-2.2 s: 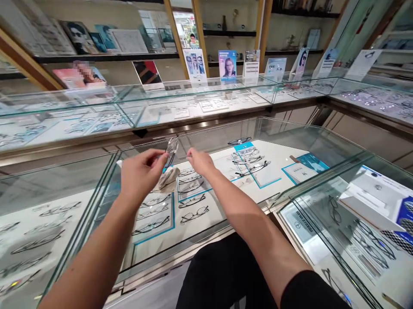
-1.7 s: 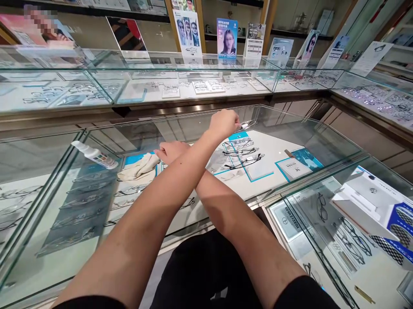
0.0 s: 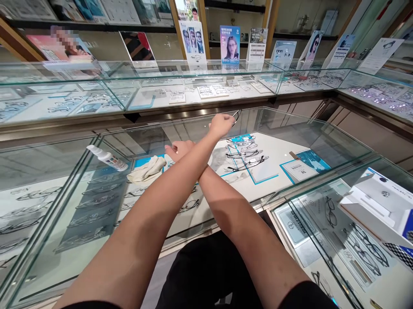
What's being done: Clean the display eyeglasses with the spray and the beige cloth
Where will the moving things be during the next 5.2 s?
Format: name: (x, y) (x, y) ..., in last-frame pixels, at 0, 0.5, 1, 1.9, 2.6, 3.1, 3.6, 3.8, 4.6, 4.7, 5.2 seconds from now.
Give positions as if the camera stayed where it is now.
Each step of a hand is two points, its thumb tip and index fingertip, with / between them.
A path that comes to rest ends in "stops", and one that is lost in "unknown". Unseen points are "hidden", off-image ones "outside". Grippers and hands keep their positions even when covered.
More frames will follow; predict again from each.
black round-framed eyeglasses: (236, 117) (147, 143) (157, 151) (151, 158) (148, 153) (144, 152) (146, 152) (150, 150) (137, 150) (140, 149) (144, 150)
left hand: (234, 120)/(236, 123) (132, 150)/(147, 142) (145, 164)/(157, 151) (145, 158)/(153, 159) (143, 156)/(148, 159) (138, 156)/(145, 159) (140, 158)/(147, 160) (137, 154)/(143, 156) (133, 155)/(140, 156) (135, 155)/(141, 156) (141, 157)/(145, 157)
right hand: (166, 148)/(175, 155) (173, 135)/(180, 152) (163, 148)/(173, 145) (150, 156)/(164, 150) (147, 152)/(157, 151) (163, 138)/(166, 134) (143, 156)/(150, 153) (151, 151)/(157, 152) (139, 163)/(137, 151) (140, 164)/(136, 154) (142, 163)/(138, 159)

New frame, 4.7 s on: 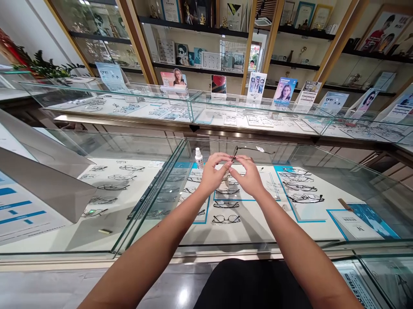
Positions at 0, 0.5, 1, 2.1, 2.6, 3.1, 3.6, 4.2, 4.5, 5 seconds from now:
black round-framed eyeglasses: (234, 158) (234, 159) (234, 160) (243, 158) (237, 163) (234, 163) (241, 158) (246, 158) stops
small white spray bottle: (199, 160) (199, 160) (199, 160) (205, 159) (216, 167) (220, 166) (233, 170) (201, 156) (198, 156) (197, 156)
beige cleaning cloth: (223, 183) (223, 183) (223, 183) (223, 183) (223, 183) (223, 183) (223, 183) (223, 183) (223, 183) (225, 174)
left hand: (233, 162)/(232, 163) (232, 164)/(232, 164) (229, 160)/(227, 162) (204, 144)/(209, 158) (217, 152)/(220, 170) (222, 155)/(223, 172) (234, 166)/(227, 181) (206, 159)/(205, 158) (204, 162)/(202, 158) (229, 177)/(227, 170)
right hand: (230, 169)/(229, 160) (231, 168)/(228, 164) (233, 167)/(228, 163) (240, 160)/(236, 165) (235, 164)/(232, 171) (232, 167)/(228, 173) (241, 159)/(235, 164) (245, 156)/(240, 160) stops

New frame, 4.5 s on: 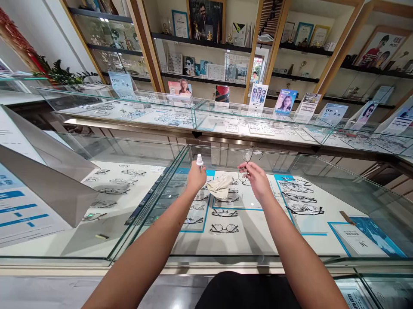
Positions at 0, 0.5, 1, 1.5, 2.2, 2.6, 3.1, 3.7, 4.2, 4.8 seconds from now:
black round-framed eyeglasses: (247, 167) (248, 166) (245, 167) (244, 169) (233, 174) (231, 175) (232, 175) (231, 176) stops
beige cleaning cloth: (219, 186) (225, 184) (225, 175) (220, 167) (220, 166) (220, 166) (226, 171) (231, 172) stops
left hand: (205, 169)/(203, 165) (229, 185)/(227, 178) (221, 166)/(221, 167) (223, 166)/(217, 158) (224, 165)/(218, 154) (228, 167)/(217, 154) (229, 167)/(226, 171) (230, 167)/(230, 176) (232, 171)/(234, 175) (227, 164)/(233, 167)
right hand: (246, 165)/(242, 168) (247, 165)/(243, 168) (245, 166)/(241, 170) (241, 169)/(237, 173) (233, 176)/(230, 183) (231, 179)/(229, 186) (232, 177)/(231, 185) (231, 179)/(230, 185) stops

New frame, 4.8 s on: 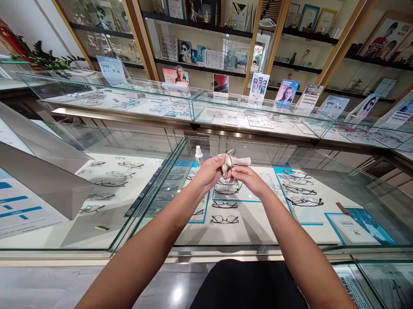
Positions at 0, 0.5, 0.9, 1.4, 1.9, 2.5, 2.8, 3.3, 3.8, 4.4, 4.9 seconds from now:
black round-framed eyeglasses: (230, 168) (232, 169) (229, 169) (231, 168) (230, 168) (228, 168) (222, 177) (229, 164) (234, 166) stops
beige cleaning cloth: (234, 162) (235, 162) (234, 164) (233, 161) (233, 161) (219, 184) (210, 192) (223, 186) (226, 187) (226, 186) (230, 187)
left hand: (228, 155)/(234, 159) (234, 165)/(232, 166) (231, 156)/(231, 166) (234, 164)/(232, 165) (226, 151)/(230, 160) (219, 161)/(220, 169) (217, 170)/(213, 174) (230, 170)/(217, 176) (231, 173)/(223, 176) (234, 175)/(222, 177) (236, 183)/(230, 182)
right hand: (231, 173)/(228, 179) (231, 173)/(229, 179) (228, 174)/(226, 180) (232, 171)/(230, 177) (232, 171)/(230, 176) (235, 171)/(229, 173) (232, 177)/(226, 180) (236, 163)/(234, 165) (235, 166)/(233, 168) stops

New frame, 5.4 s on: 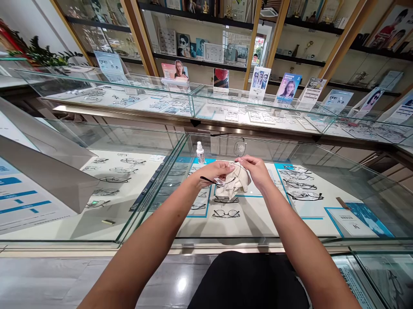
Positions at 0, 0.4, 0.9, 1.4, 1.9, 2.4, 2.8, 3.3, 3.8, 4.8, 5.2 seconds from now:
black round-framed eyeglasses: (237, 160) (238, 157) (239, 157) (237, 162) (233, 167) (230, 169) stops
beige cleaning cloth: (234, 179) (236, 179) (234, 179) (228, 168) (228, 168) (226, 169) (226, 169) (232, 165) stops
left hand: (238, 170)/(231, 173) (242, 169)/(241, 169) (241, 168)/(237, 166) (227, 153)/(231, 154) (229, 155)/(237, 157) (235, 162)/(233, 161) (235, 164)/(232, 166) (236, 164)/(234, 163) (231, 157)/(230, 162) (232, 157)/(228, 163) (232, 163)/(229, 162)
right hand: (238, 160)/(236, 161) (238, 159)/(235, 159) (238, 158)/(239, 160) (238, 161)/(239, 164) (234, 169)/(234, 171) (231, 171)/(233, 173) (232, 172)/(233, 174) (231, 172)/(232, 175) (232, 169)/(232, 172) (230, 170)/(230, 174) (233, 167)/(233, 170)

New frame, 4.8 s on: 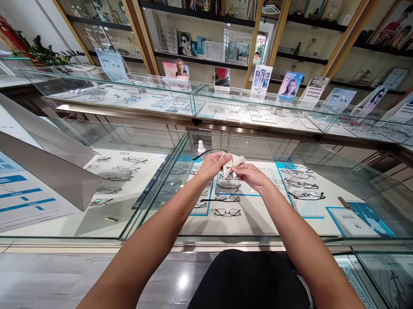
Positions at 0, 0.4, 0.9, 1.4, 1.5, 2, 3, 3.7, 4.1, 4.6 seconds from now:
black round-framed eyeglasses: (230, 168) (232, 168) (231, 168) (229, 169) (231, 167) (230, 170) (232, 168) (248, 155) (248, 154) (240, 162)
beige cleaning cloth: (232, 163) (232, 164) (231, 163) (230, 164) (230, 162) (228, 167) (230, 165) (226, 158) (226, 159) (229, 155)
left hand: (234, 156)/(229, 162) (233, 162)/(231, 161) (231, 154)/(230, 160) (231, 153)/(230, 159) (230, 152)/(230, 158) (233, 159)/(229, 160) (230, 151)/(228, 157) (225, 147)/(227, 150) (224, 147)/(227, 150) (221, 145)/(226, 144)
right hand: (231, 169)/(231, 173) (234, 166)/(234, 169) (234, 166)/(233, 169) (231, 167)/(230, 170) (232, 166)/(232, 169) (231, 168)/(231, 171) (235, 163)/(235, 167) (251, 153)/(250, 154) (250, 153)/(250, 154) (243, 159)/(242, 162)

